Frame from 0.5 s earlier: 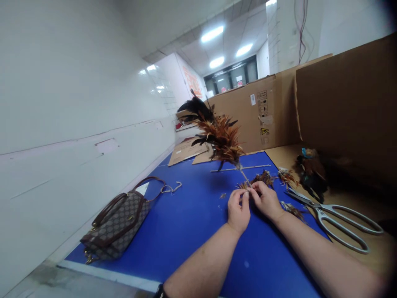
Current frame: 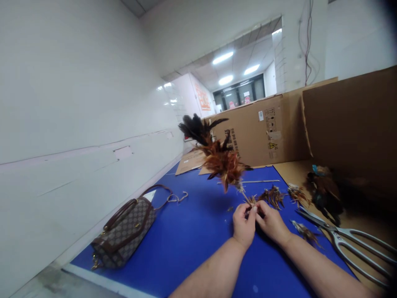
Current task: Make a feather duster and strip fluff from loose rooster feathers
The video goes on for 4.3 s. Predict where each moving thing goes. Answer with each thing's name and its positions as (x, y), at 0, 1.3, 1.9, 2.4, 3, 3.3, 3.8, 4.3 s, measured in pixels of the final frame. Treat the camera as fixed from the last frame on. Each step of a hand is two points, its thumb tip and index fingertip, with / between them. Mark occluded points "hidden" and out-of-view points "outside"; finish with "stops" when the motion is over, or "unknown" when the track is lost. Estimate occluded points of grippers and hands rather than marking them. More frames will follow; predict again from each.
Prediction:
black and brown feather duster: (222, 161) (237, 150) (240, 149) (219, 156) (232, 146) (245, 149) (233, 146) (233, 149)
left hand: (254, 208)/(255, 210) (250, 208)/(254, 203) (250, 209)/(252, 211) stops
right hand: (254, 211)/(255, 212) (251, 215)/(249, 218) (251, 216)/(248, 218) (252, 216)/(250, 218) (251, 216)/(250, 220) (251, 216)/(251, 220) (251, 218)/(252, 221) (250, 218)/(247, 218)

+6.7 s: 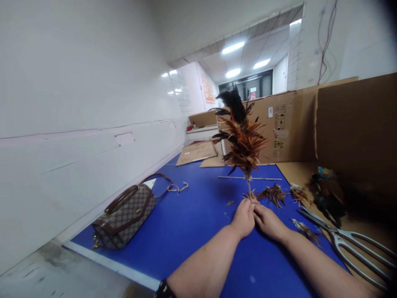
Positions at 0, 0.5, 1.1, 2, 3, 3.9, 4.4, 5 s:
black and brown feather duster: (243, 143) (237, 147) (249, 143) (251, 143) (245, 147) (254, 137) (253, 140) (245, 142)

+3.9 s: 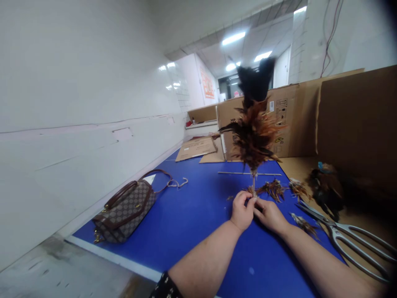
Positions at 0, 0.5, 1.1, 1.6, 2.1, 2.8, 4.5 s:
black and brown feather duster: (254, 132) (254, 135) (245, 138) (247, 140) (231, 144) (217, 150) (243, 142)
left hand: (253, 199)/(254, 200) (250, 198)/(254, 200) (250, 197)/(253, 198) (251, 197)/(251, 199) (253, 198)/(250, 200) (254, 198)/(253, 200) (237, 188)/(249, 188)
right hand: (251, 206)/(251, 210) (251, 207)/(247, 206) (250, 208)/(248, 209) (250, 208)/(248, 209) (251, 208)/(249, 210) (252, 206)/(245, 202) (248, 202)/(239, 192)

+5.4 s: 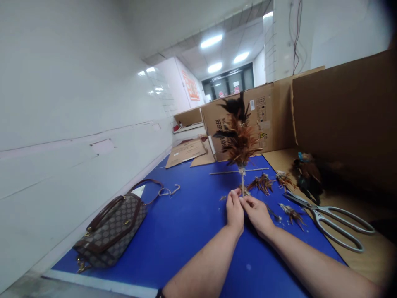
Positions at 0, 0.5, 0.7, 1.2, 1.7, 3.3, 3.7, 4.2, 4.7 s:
black and brown feather duster: (239, 142) (233, 142) (232, 137) (208, 138) (168, 159) (201, 162) (186, 160) (183, 165) (183, 174)
left hand: (232, 191)/(240, 191) (245, 195)/(247, 197) (246, 194)/(247, 198) (210, 184)/(212, 185) (188, 185)/(190, 187) (186, 196)/(187, 193) (183, 194)/(179, 194) (192, 190)/(189, 191) (193, 197)/(189, 192)
right hand: (239, 198)/(237, 202) (240, 199)/(236, 200) (241, 199)/(236, 200) (235, 204)/(234, 201) (235, 209)/(232, 206) (234, 210)/(231, 211) stops

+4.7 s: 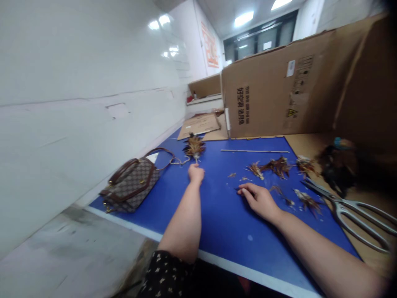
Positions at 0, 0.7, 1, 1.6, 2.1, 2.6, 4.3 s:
short strip of brown feathers: (277, 166) (277, 166) (277, 167) (276, 168) (281, 165) (280, 165) (264, 170)
large dark feather bundle with blue tie: (339, 165) (339, 165) (339, 165) (339, 165) (339, 165) (339, 165) (366, 152)
left hand: (203, 170)/(200, 165) (216, 167)/(217, 164) (219, 167)/(222, 166) (221, 168)/(224, 167) (221, 168)/(224, 167) (222, 169)/(225, 168) (224, 170)/(225, 171)
right hand: (244, 190)/(239, 190) (244, 190)/(239, 191) (274, 164)/(271, 165) (285, 161)/(285, 163) (289, 139)/(294, 147) (291, 157)/(294, 157) (367, 145)/(376, 133)

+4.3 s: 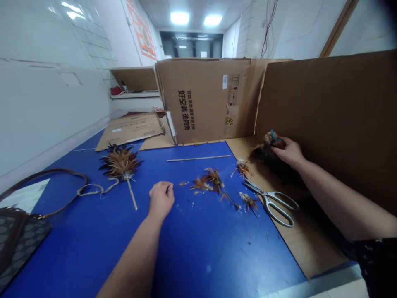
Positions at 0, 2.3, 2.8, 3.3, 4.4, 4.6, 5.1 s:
large dark feather bundle with blue tie: (273, 153) hidden hidden (268, 155) (270, 167) (260, 162) (255, 154)

